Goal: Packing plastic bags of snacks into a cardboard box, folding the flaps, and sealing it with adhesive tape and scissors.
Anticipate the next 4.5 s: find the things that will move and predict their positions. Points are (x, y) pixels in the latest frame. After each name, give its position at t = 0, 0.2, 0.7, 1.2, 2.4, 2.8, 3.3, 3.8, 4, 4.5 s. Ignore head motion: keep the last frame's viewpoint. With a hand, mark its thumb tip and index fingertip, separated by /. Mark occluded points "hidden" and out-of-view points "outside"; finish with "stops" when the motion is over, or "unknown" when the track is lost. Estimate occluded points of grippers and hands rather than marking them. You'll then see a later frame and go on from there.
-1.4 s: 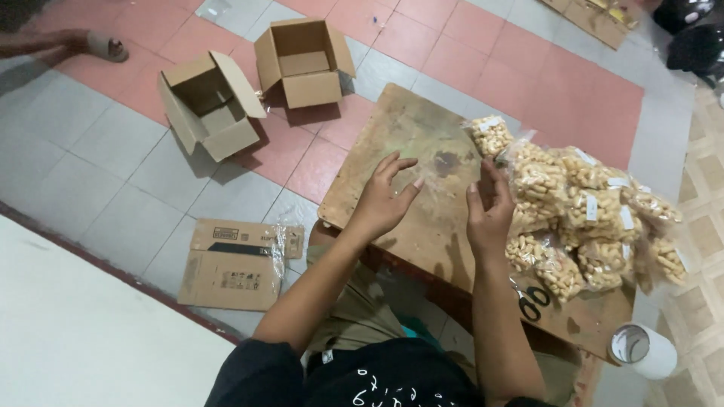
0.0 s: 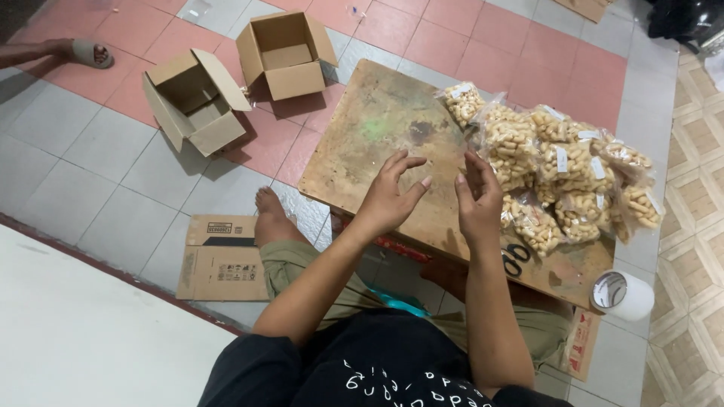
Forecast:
left hand: (430, 183)/(426, 162) (427, 173)/(424, 153) (415, 151)/(415, 137) (431, 160)/(433, 150) (412, 179)/(413, 166) (413, 189)/(409, 164) (416, 183)/(412, 158) stops
right hand: (459, 177)/(465, 153) (455, 174)/(461, 151) (464, 170)/(472, 148) (455, 178)/(464, 154) (413, 190)/(412, 174) (417, 182)/(415, 167) stops

